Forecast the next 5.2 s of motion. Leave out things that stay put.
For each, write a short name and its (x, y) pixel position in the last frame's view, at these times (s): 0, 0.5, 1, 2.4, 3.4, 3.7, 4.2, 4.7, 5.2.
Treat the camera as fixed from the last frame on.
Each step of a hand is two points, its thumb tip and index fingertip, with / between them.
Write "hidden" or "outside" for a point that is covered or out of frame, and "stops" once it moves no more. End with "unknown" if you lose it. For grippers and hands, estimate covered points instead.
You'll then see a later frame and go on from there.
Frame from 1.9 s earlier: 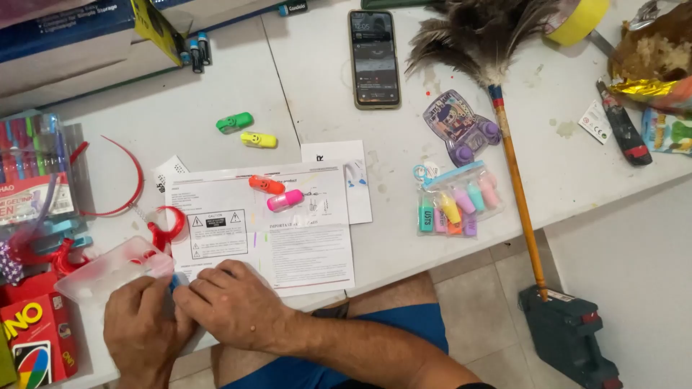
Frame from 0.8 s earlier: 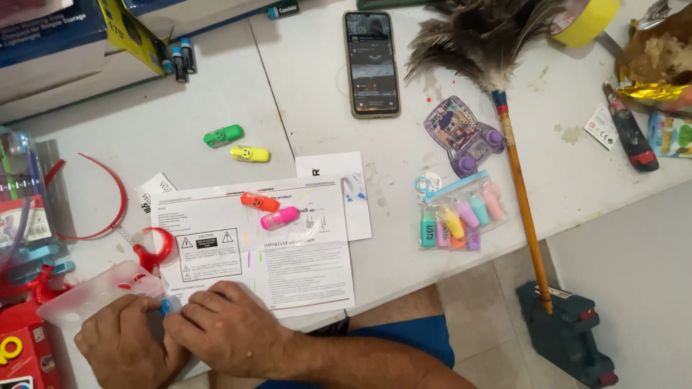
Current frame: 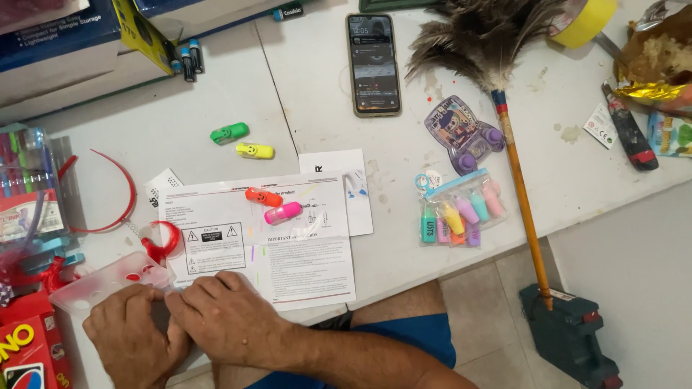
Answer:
blue mini highlighter: (171, 296) (170, 296) (163, 312) (171, 311) (170, 315) (173, 317) (172, 320) (171, 322) (196, 357)
clear plastic hinged case: (115, 290) (111, 282) (127, 272) (114, 275) (110, 274) (107, 275) (106, 275) (108, 277) (109, 286)
left hand: (173, 306)/(154, 294) (172, 302)/(154, 291) (177, 303)/(162, 296) (167, 318)/(163, 298) (161, 312)/(156, 296) (167, 306)/(158, 297) (165, 302)/(151, 300) (164, 305)/(150, 304) (157, 316)/(148, 309)
right hand: (185, 309)/(173, 293) (190, 313)/(174, 304) (183, 324)/(172, 312) (183, 323)/(170, 298) (185, 319)/(157, 291) (185, 314)/(160, 290) (184, 312)/(158, 294) (184, 317)/(154, 301) (183, 326)/(146, 313)

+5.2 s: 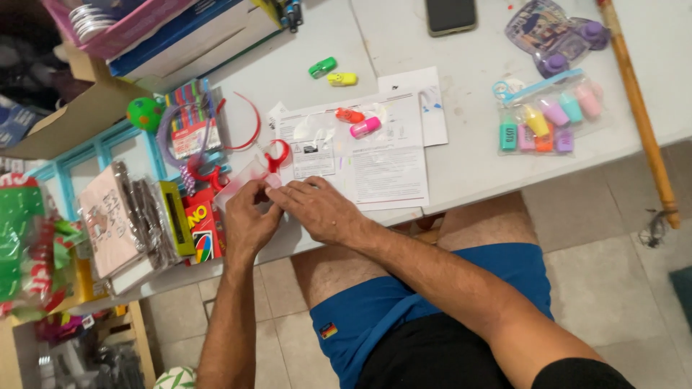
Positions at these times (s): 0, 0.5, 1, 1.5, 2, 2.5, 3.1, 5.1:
blue mini highlighter: (303, 229) (325, 253) (352, 284) (437, 206) (356, 191) (359, 182) (368, 241) (399, 151)
clear plastic hinged case: (248, 184) (247, 188) (257, 205) (257, 205) (257, 205) (257, 205) (257, 205) (265, 185)
feather duster with wooden handle: (614, 30) (614, 30) (614, 30) (614, 30) (614, 30) (614, 30) (614, 30) (647, 205)
small translucent highlighter cap: hidden hidden (337, 288) (295, 276) (373, 255) (375, 255) (353, 254) hidden
left hand: (277, 199)/(272, 193) (274, 196)/(261, 180) (355, 298)/(353, 268) (290, 277)/(310, 281) (384, 259)/(369, 254) (386, 258)/(372, 252) (363, 260)/(363, 242) (247, 197)/(240, 209)
right hand: (294, 208)/(271, 195) (293, 213)/(265, 194) (351, 289)/(342, 276) (427, 210)/(423, 202) (344, 188)/(345, 186) (346, 180)/(347, 177) (354, 241)/(352, 238) (678, 167)/(642, 152)

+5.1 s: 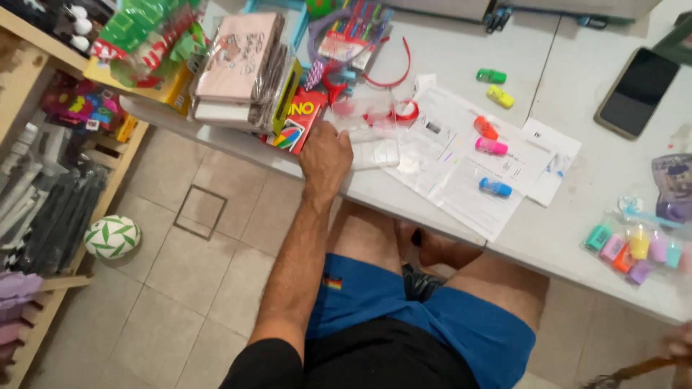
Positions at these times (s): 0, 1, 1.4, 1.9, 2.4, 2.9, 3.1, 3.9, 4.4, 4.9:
clear plastic hinged case: (365, 135) (212, 219) (79, 333) (62, 261) (59, 270) (56, 281) (50, 257) (148, 321) (191, 287) (168, 326)
feather duster with wooden handle: (643, 370) (371, 144) (212, 269) (235, 228) (256, 190) (242, 238) (250, 204) (92, 178) (117, 165) (92, 202)
left hand: (344, 133)/(332, 138) (173, 233)/(190, 226) (64, 343)/(53, 332) (61, 309)/(71, 290) (92, 259)/(82, 251) (28, 316)/(53, 284) (39, 309)/(60, 285) outside/(97, 295) outside/(88, 318) outside/(107, 292)
right hand: outside/(684, 323) (417, 246)/(406, 222) (319, 316)/(277, 284) unknown

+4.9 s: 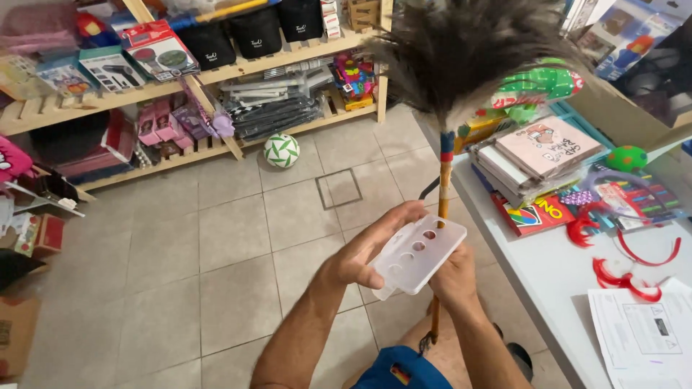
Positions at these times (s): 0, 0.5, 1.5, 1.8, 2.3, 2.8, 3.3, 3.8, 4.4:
clear plastic hinged case: (418, 255) (365, 225) (401, 226) (397, 214) (382, 172) (348, 160) (355, 169) (350, 171) (346, 173)
feather duster with wooden handle: (447, 148) (454, 151) (366, 297) (404, 251) (406, 251) (512, 216) (541, 239) (464, 241) (428, 269)
left hand: (376, 296)/(422, 203) (328, 243)/(382, 182) (351, 275)/(425, 177) (347, 267)/(421, 165) (343, 220)/(393, 117) (327, 179)/(376, 104) (324, 182)/(371, 135) (368, 207)/(397, 143) (311, 175)/(348, 154)
right hand: (423, 235)/(416, 238) (462, 241)/(442, 234) (441, 327)/(436, 337) (448, 325)/(442, 329) (476, 322)/(470, 318) (512, 313)/(500, 305) (539, 322)/(524, 312) (532, 331)/(534, 317) (496, 343)/(492, 329)

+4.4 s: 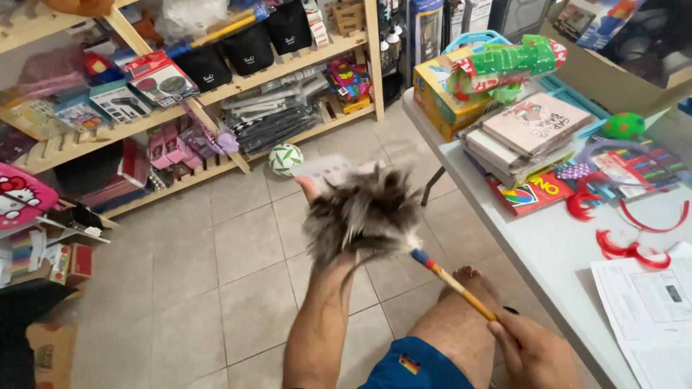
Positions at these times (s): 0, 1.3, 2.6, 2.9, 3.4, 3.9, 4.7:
pink mini highlighter: hidden outside outside outside (598, 350) (587, 333) (587, 333)
orange mini highlighter: hidden outside outside outside outside outside (573, 336)
clear plastic hinged case: (330, 173) (574, 362) (545, 338) (532, 326) (542, 332) (528, 328) (540, 320)
feather duster with wooden handle: (423, 258) outside stops
left hand: (295, 179)/(331, 155) (525, 310)/(609, 349) (488, 311)/(561, 325) (472, 316)/(553, 309) (488, 338)/(576, 312) (465, 314)/(554, 310) (484, 310)/(568, 303)
right hand: (495, 325)/(491, 311) outside outside outside (557, 360)/(565, 369) outside (537, 347)/(552, 349)

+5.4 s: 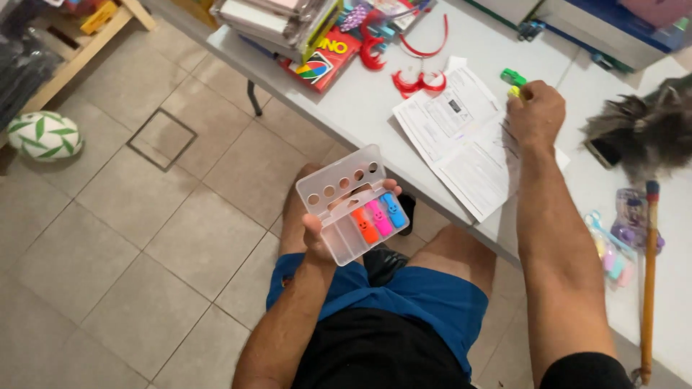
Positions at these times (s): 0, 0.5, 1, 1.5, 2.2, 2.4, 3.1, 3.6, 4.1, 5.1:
yellow mini highlighter: (516, 92) (368, 213) (362, 213) (358, 220) stops
green mini highlighter: (512, 78) (512, 78) (512, 78) (512, 78) (511, 68) (429, 156) (384, 202) (376, 209) stops
clear plastic hinged case: (353, 205) (366, 190) (364, 194) (369, 197) (353, 197) (369, 185) (403, 158) (391, 173) (429, 188) (442, 210)
left hand: (303, 220)/(367, 165) (310, 227)/(393, 173) (318, 207)/(379, 164) (304, 203)/(377, 165) (303, 210)/(366, 162) (320, 199)/(379, 153) (343, 172)/(412, 135) (329, 165)/(407, 143) (375, 156)/(432, 175) (435, 243)/(432, 203)
right hand: (514, 97)/(519, 96) (364, 224)/(378, 225) (366, 225)/(370, 215) (394, 233)/(407, 209) (505, 75)/(516, 61) (415, 166)/(433, 144) (378, 208)/(387, 199) (396, 249)/(443, 197) (425, 251)/(496, 165) (466, 243)/(469, 187)

